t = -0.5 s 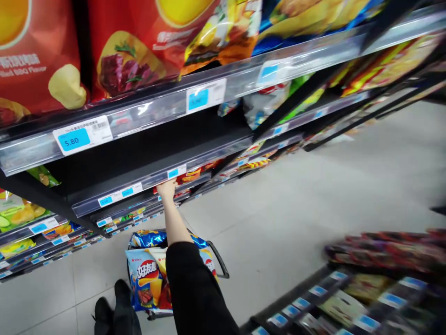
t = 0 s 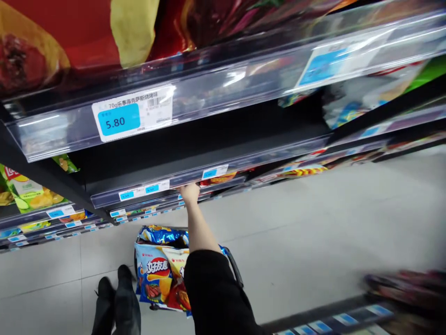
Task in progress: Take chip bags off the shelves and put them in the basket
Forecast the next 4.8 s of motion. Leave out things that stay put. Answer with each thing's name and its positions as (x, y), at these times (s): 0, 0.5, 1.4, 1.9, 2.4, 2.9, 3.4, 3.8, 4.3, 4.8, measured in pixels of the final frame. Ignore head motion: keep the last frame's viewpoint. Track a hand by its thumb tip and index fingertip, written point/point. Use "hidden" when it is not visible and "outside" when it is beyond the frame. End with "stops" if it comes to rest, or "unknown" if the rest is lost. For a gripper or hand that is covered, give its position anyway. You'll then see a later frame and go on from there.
red and cream Orion chip bag: hidden (136, 253) outside outside outside outside outside outside outside outside

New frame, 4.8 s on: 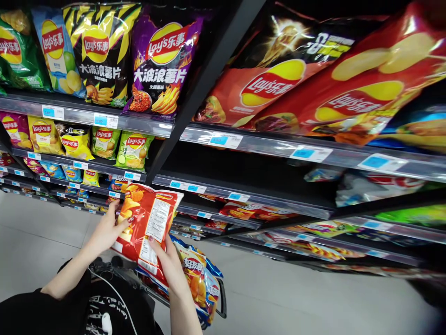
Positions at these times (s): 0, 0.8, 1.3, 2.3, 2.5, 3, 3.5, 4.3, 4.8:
red and cream Orion chip bag: (145, 226) (134, 235) (145, 236) (133, 229) (133, 230) (132, 233) (142, 246) (150, 239) (128, 229)
left hand: (130, 219)/(123, 202) (119, 237)/(124, 221) (134, 240)/(131, 216) (118, 232)/(127, 228) (121, 228)/(127, 231) (127, 249)/(120, 226) unknown
right hand: (148, 234)/(155, 221) (164, 251)/(154, 228) (162, 249)/(162, 235) (168, 248)/(159, 230) (156, 253)/(149, 234) (140, 274)/(147, 244) (149, 280)/(156, 247) (148, 256)/(157, 245) (123, 264)/(135, 240)

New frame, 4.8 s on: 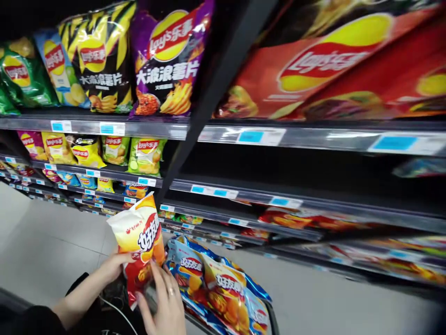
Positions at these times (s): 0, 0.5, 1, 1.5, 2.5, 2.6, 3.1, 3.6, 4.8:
red and cream Orion chip bag: (226, 294) (226, 294) (226, 294) (226, 294) (226, 294) (226, 294) (228, 290) (230, 285) (252, 299)
red and cream Orion chip bag: (141, 247) (145, 277) (234, 316) (280, 327) (206, 270) (207, 267) (196, 255) (176, 238) (212, 270)
left hand: (140, 260)/(144, 241) (134, 274)/(139, 269) (173, 275)/(172, 270) (159, 267)/(154, 265) (198, 271)/(185, 254) (198, 266)/(188, 253) (184, 255)/(176, 245) (164, 235)/(142, 223) (202, 264)/(197, 259)
right hand: (138, 287)/(149, 260) (169, 308)/(158, 270) outside/(237, 326) outside (207, 290)/(201, 273) (215, 287)/(213, 276) unknown

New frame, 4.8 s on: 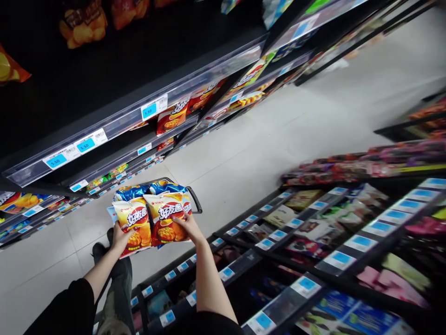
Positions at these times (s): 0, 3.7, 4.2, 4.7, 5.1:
red and cream Orion chip bag: (169, 218) (171, 207) stops
red and cream Orion chip bag: (133, 226) (141, 216) stops

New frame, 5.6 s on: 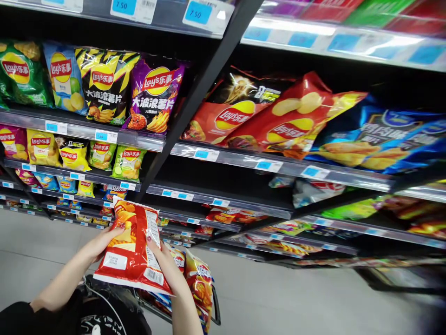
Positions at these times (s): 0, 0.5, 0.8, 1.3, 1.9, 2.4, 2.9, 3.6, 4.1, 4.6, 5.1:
red and cream Orion chip bag: (134, 247) (144, 237) (147, 242) (137, 246) (150, 229) (124, 235) (143, 229) (138, 245) (136, 244) (158, 247) (143, 239)
left hand: (127, 228)/(130, 229) (123, 238)/(124, 218) (123, 246)/(125, 225) (125, 227)/(126, 225) (137, 253)/(134, 227) (90, 225)/(119, 228) unknown
right hand: (147, 235)/(143, 230) (150, 259)/(152, 231) (155, 272)/(154, 237) (150, 245)/(145, 233) (143, 251)/(162, 232) (110, 290)/(105, 268) (139, 259)/(157, 233) (156, 249)/(153, 236) (154, 251)/(154, 233) (156, 289)/(157, 251) (157, 257)/(155, 237)

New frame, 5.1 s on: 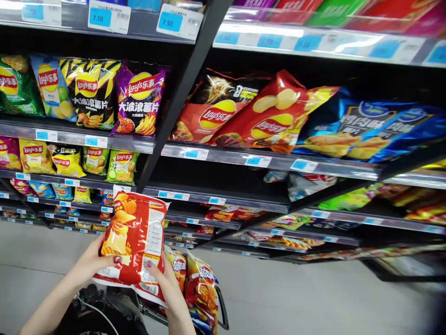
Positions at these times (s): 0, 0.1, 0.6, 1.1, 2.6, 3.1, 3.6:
red and cream Orion chip bag: (135, 244) (132, 245) (138, 227) (121, 241) hidden (192, 274) (194, 274)
left hand: (120, 258)/(121, 233) (120, 252)/(121, 235) (116, 245)/(110, 224) (116, 250)/(109, 233) unknown
right hand: (148, 261)/(148, 241) (145, 256)/(144, 240) (134, 250)/(146, 235) (147, 273)/(159, 253) unknown

